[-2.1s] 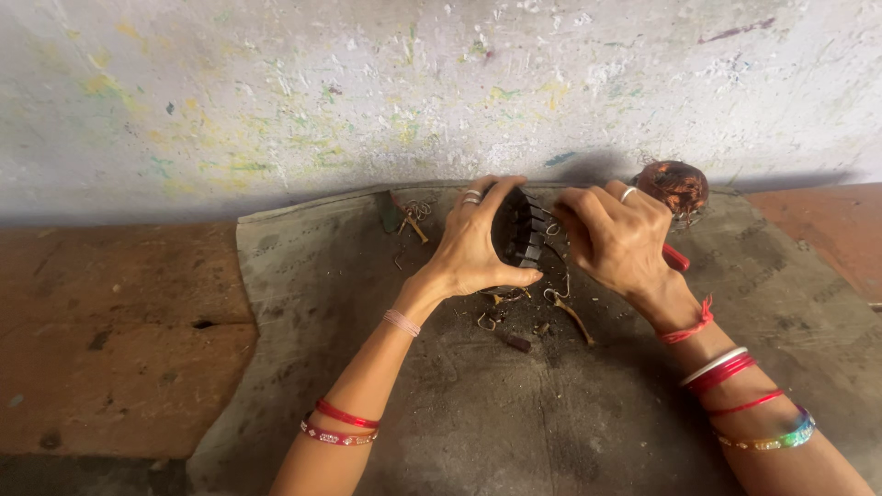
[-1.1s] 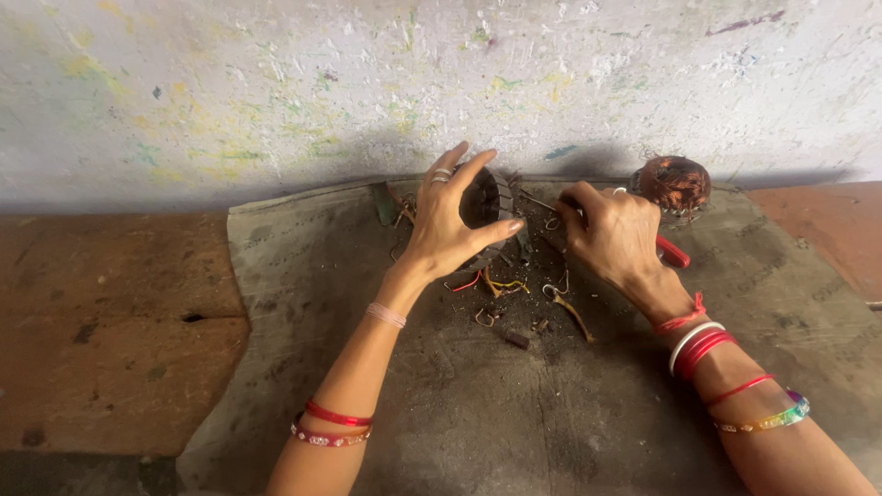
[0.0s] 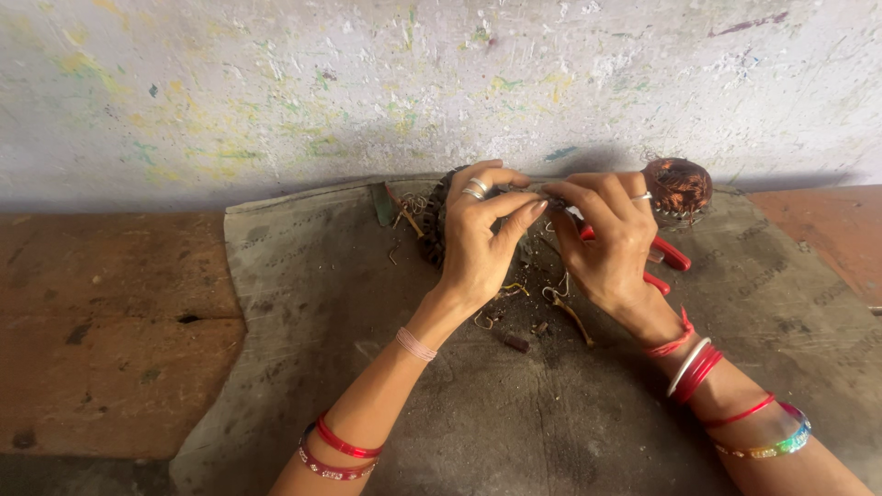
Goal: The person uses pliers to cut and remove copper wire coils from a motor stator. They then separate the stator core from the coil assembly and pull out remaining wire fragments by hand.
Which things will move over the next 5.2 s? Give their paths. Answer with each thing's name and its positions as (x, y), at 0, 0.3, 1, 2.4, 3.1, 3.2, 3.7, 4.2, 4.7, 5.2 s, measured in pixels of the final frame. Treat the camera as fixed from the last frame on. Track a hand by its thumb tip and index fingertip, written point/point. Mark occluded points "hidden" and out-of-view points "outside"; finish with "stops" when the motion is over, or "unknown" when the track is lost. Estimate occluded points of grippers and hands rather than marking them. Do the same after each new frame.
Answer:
left hand: (542, 208)/(542, 197) (532, 207)/(527, 201) (538, 206)/(532, 206) (533, 199)/(523, 178) (551, 217)/(542, 196) (551, 217)/(542, 195) (530, 214)/(525, 191) (535, 212)/(532, 198) (540, 217)/(528, 176) (530, 201)/(528, 190)
right hand: (558, 207)/(555, 183) (565, 201)/(561, 169) (528, 221)/(544, 171) (534, 218)/(540, 191) (540, 220)/(557, 202) (539, 221)/(564, 188) (546, 212)/(540, 186) (563, 194)/(559, 195) (545, 208)/(543, 184) (541, 225)/(551, 171)

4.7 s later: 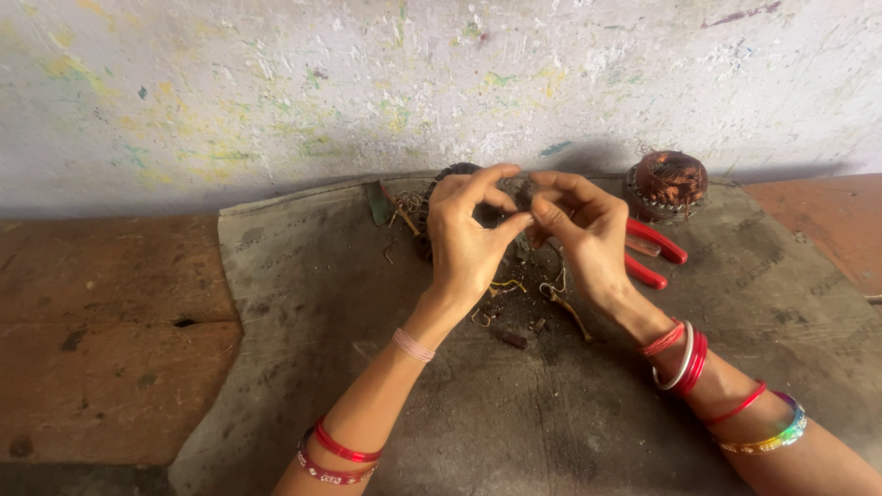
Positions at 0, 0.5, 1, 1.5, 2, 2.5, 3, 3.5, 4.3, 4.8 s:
small tangle of thin copper wire: (525, 196) (523, 188) (505, 177) (502, 173) (514, 181) (501, 177) (526, 195) (535, 212) (535, 209) (521, 211)
left hand: (532, 214)/(519, 173) (521, 197)/(518, 186) (490, 179)/(493, 162) (488, 172)/(490, 161) (499, 184)/(502, 173) (486, 175)/(487, 159) (518, 197)/(521, 186) (523, 226)/(523, 218) (530, 214)/(532, 208) (517, 206)/(514, 201)
right hand: (537, 204)/(534, 180) (533, 221)/(542, 166) (529, 211)/(525, 201) (527, 218)/(518, 213) (547, 194)/(535, 196) (552, 187)/(543, 194) (532, 206)/(532, 186) (545, 197)/(549, 196) (546, 200)/(542, 205) (526, 221)/(530, 221)

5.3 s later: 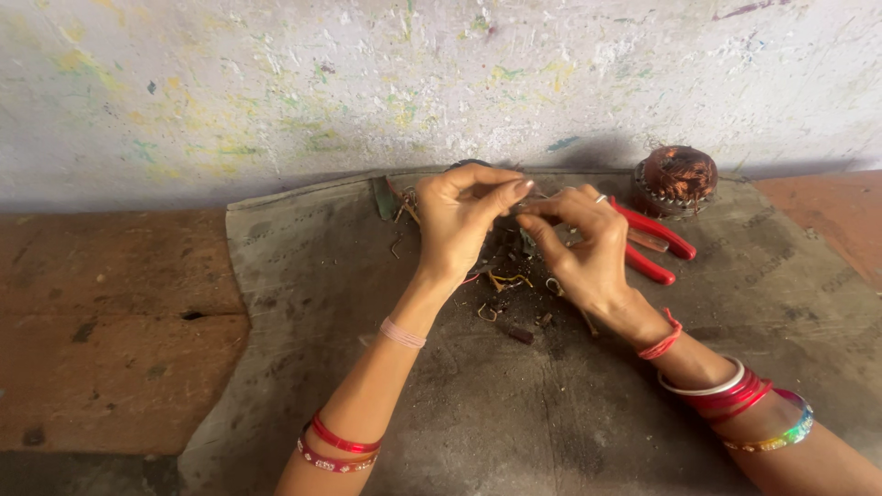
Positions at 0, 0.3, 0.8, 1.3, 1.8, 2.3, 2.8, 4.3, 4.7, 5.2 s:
small tangle of thin copper wire: (528, 197) (525, 202) (529, 213) (533, 212) (560, 183) (594, 169) (594, 158) (563, 170) (538, 193) (516, 181)
left hand: (522, 184)/(520, 176) (519, 194)/(518, 188) (523, 217)/(526, 217) (530, 204)/(519, 197) (506, 291)/(506, 162) (517, 272)/(514, 173) (515, 263)/(511, 171) (532, 214)/(516, 220) (534, 212)/(537, 186) (503, 176)/(498, 171)
right hand: (526, 218)/(529, 209) (526, 222)/(532, 207) (535, 213)/(536, 207) (524, 221)/(527, 198) (577, 175)/(547, 183) (614, 160)/(584, 171) (606, 151)/(582, 162) (574, 170)/(559, 158) (547, 193)/(549, 176) (524, 216)/(521, 201)

